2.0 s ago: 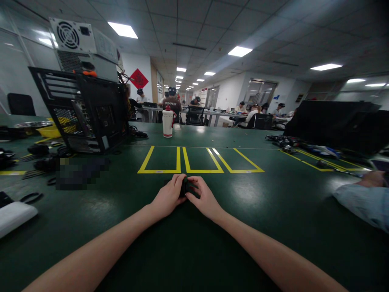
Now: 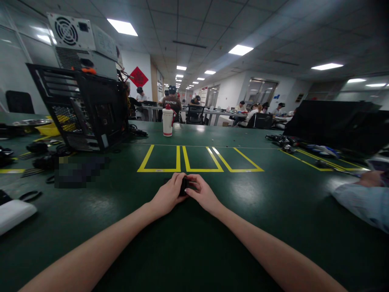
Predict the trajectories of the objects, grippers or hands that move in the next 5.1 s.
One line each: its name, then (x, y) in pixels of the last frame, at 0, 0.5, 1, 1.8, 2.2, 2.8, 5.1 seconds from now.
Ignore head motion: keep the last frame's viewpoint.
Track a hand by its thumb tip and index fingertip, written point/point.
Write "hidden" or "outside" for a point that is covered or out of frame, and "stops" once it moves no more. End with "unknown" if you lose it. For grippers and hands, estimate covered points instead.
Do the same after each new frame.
right hand: (187, 191)/(186, 179) (187, 190)/(187, 179) (187, 191)/(187, 182) (186, 193)/(185, 181) (188, 188)/(187, 178) (189, 192)/(189, 178) (219, 229)/(214, 225)

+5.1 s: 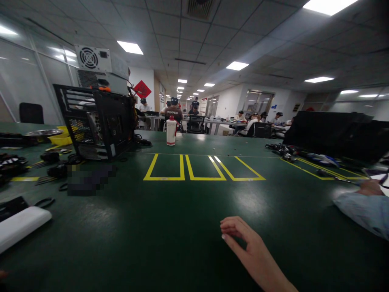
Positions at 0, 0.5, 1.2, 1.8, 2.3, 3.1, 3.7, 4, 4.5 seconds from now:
black computer mouse: hidden hidden (148, 207) (184, 180) (184, 185) stops
right hand: (226, 234)/(221, 231) (220, 256)/(212, 252) (194, 224)/(190, 222) (187, 179)/(187, 177) (190, 188)/(188, 179) (190, 186)/(189, 180) (189, 188)/(189, 180) (190, 183)/(188, 179) (189, 184)/(188, 180)

